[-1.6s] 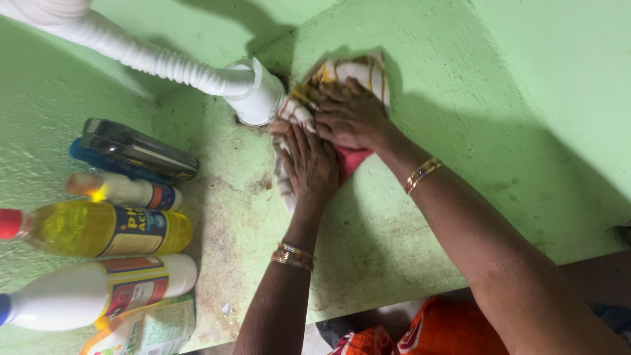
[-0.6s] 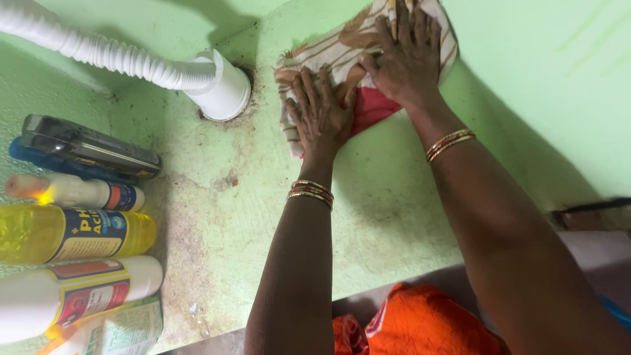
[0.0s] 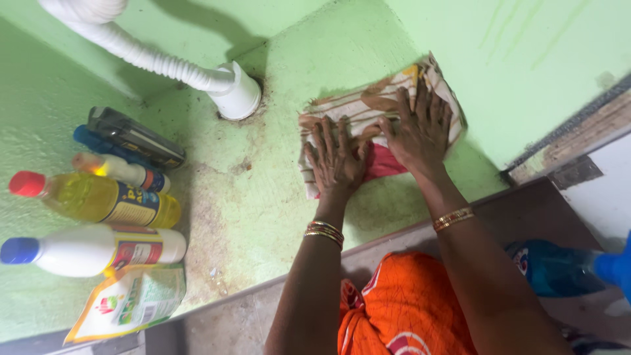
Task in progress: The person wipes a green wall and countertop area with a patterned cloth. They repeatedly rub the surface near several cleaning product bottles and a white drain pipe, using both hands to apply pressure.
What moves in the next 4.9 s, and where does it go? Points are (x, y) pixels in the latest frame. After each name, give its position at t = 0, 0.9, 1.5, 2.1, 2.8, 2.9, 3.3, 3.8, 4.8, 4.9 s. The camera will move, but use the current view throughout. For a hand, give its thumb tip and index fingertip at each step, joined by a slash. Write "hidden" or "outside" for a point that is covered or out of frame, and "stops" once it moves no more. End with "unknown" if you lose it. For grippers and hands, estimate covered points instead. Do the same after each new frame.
patterned cloth: (378, 126) (397, 163) (342, 135) (290, 177) (335, 225) (347, 217) (400, 186) (380, 140) (292, 152) (290, 163)
left hand: (365, 145)/(340, 117) (381, 177)/(353, 148) (324, 145)/(307, 125) (279, 186)/(263, 167) (322, 236)/(307, 212) (334, 231)/(319, 205) (383, 194)/(375, 167) (364, 150)/(355, 124) (281, 161)/(271, 141) (279, 173)/(267, 154)
right hand: (382, 119)/(402, 87) (397, 157)/(420, 121) (323, 141)/(337, 105) (281, 184)/(276, 160) (325, 231)/(320, 205) (338, 225)/(334, 198) (388, 188)/(392, 158) (368, 142)/(370, 113) (283, 157)/(279, 134) (280, 169)/(275, 146)

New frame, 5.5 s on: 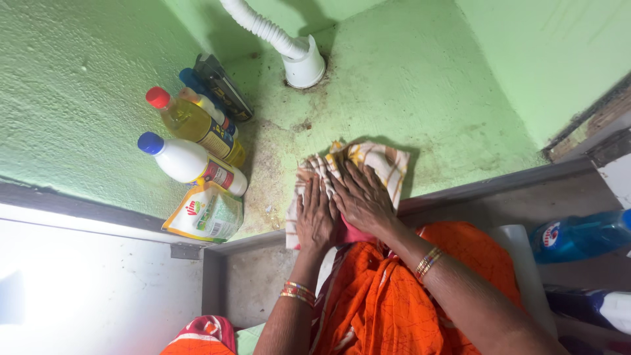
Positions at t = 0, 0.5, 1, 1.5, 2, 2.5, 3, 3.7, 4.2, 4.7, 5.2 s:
patterned cloth: (345, 189) (344, 183) (326, 151) (326, 128) (362, 85) (397, 55) (412, 75) (439, 137) (445, 176) (423, 153) (420, 162)
left hand: (334, 200)/(321, 178) (330, 195)/(318, 175) (316, 158)/(305, 140) (315, 133)/(303, 117) (353, 97)/(337, 84) (384, 75)/(373, 54) (405, 93)/(385, 72) (427, 154)/(402, 125) (422, 180)/(416, 163) (400, 157)/(383, 131) (390, 170)/(372, 157)
right hand: (335, 198)/(332, 172) (333, 190)/(327, 165) (318, 153)/(313, 132) (317, 129)/(313, 109) (345, 85)/(341, 66) (386, 48)/(386, 29) (412, 65)/(434, 41) (444, 125)/(487, 106) (477, 166)/(488, 169) (444, 134)/(472, 110) (413, 163)/(432, 138)

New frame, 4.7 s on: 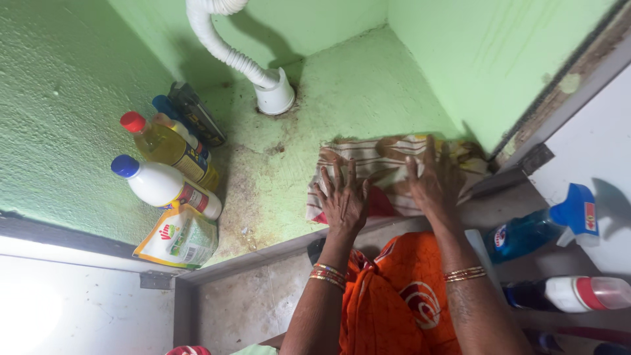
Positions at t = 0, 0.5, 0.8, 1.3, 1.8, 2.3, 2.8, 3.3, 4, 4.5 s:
patterned cloth: (389, 177) (388, 186) (359, 200) (333, 209) (391, 186) (318, 206) (357, 196) (410, 169) (322, 187) (391, 178)
left hand: (369, 182)/(351, 157) (360, 194)/(343, 182) (334, 210)/(329, 184) (314, 215)/(302, 193) (379, 191)/(369, 163) (309, 212)/(298, 191) (341, 204)/(334, 176) (398, 171)/(393, 149) (313, 194)/(303, 176) (379, 182)/(370, 160)
right hand: (407, 159)/(430, 136) (382, 187)/(398, 163) (352, 202)/(356, 177) (318, 217)/(311, 194) (382, 191)/(382, 165) (313, 213)/(302, 186) (348, 205)/(349, 180) (400, 167)/(413, 141) (314, 190)/(305, 164) (382, 182)/(385, 155)

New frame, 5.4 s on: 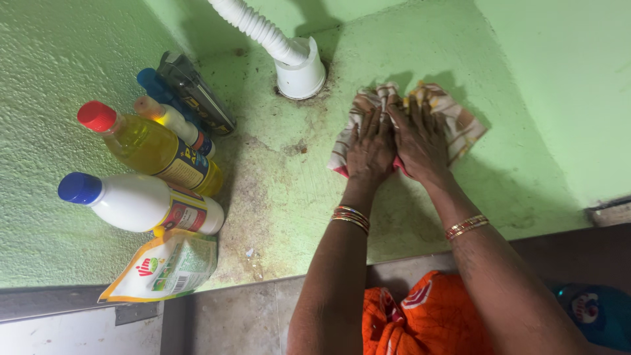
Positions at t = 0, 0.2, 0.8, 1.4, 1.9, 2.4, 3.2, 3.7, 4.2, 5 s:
patterned cloth: (404, 128) (374, 125) (345, 166) (422, 175) (337, 140) (290, 135) (278, 166) (278, 201) (313, 232) (361, 217)
left hand: (396, 132)/(386, 109) (364, 129)/(357, 105) (336, 169)/(325, 145) (406, 181)/(406, 151) (327, 148)/(323, 123) (278, 139)/(270, 116) (258, 171)/(239, 152) (260, 205)/(240, 185) (298, 237)/(276, 219) (344, 220)/(333, 194)
right hand: (396, 130)/(394, 102) (364, 126)/(367, 98) (339, 166)/(332, 140) (409, 176)/(418, 144) (327, 145)/(331, 115) (280, 140)/(277, 115) (261, 174)/(254, 147) (262, 210)/(253, 179) (304, 242)/(290, 219) (350, 224)/(346, 193)

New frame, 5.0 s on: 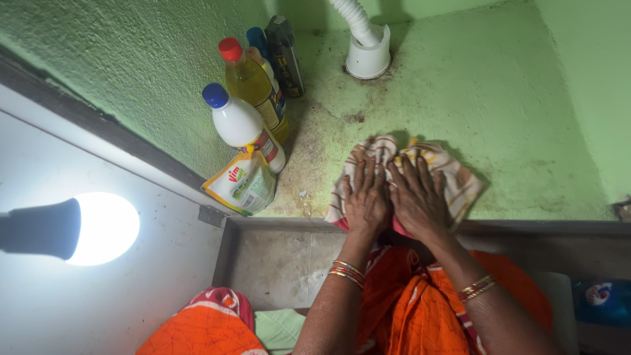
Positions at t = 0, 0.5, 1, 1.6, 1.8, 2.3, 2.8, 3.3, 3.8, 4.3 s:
patterned cloth: (402, 185) (347, 152) (342, 130) (343, 156) (349, 173) (420, 190) (420, 158) (395, 127) (383, 135) (358, 178)
left hand: (386, 186)/(380, 163) (335, 157)/(324, 135) (325, 134)/(312, 115) (330, 161)/(318, 139) (338, 178)/(325, 157) (404, 197)/(399, 174) (406, 158)/(400, 134) (381, 124)/(367, 104) (372, 138)/(364, 117) (349, 181)/(338, 160)
right hand: (391, 189)/(393, 162) (337, 157)/(335, 132) (324, 133)/(322, 113) (333, 159)/(334, 132) (343, 179)/(342, 153) (410, 200)/(413, 173) (410, 160)/(414, 134) (386, 124)/(392, 102) (375, 136)/(375, 116) (356, 180)/(353, 160)

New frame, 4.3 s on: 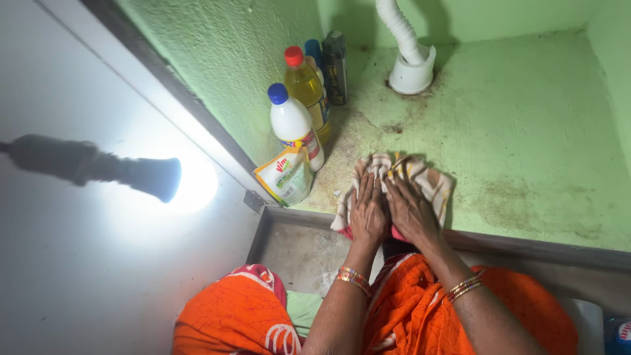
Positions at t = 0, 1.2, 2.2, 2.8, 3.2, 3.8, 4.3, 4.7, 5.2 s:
patterned cloth: (392, 195) (294, 170) (380, 151) (359, 86) (347, 80) (414, 124) (399, 147) (386, 134) (382, 132)
Vim dish soap pouch: (287, 175) (275, 181) (346, 167) (340, 117) (334, 115) (339, 106) stops
left hand: (384, 196)/(376, 175) (310, 197)/(290, 185) (397, 190)/(376, 166) (382, 118)/(354, 108) (377, 116)/(351, 104) (389, 158)/(379, 136) (388, 174)/(378, 155) (389, 171)/(372, 150) (390, 171)/(370, 151)
right hand: (390, 196)/(389, 177) (313, 178)/(300, 157) (370, 146)/(368, 141) (344, 96)/(339, 88) (349, 86)/(335, 77) (412, 124)/(410, 101) (388, 152)/(382, 138) (369, 132)/(368, 119) (355, 136)/(351, 117)

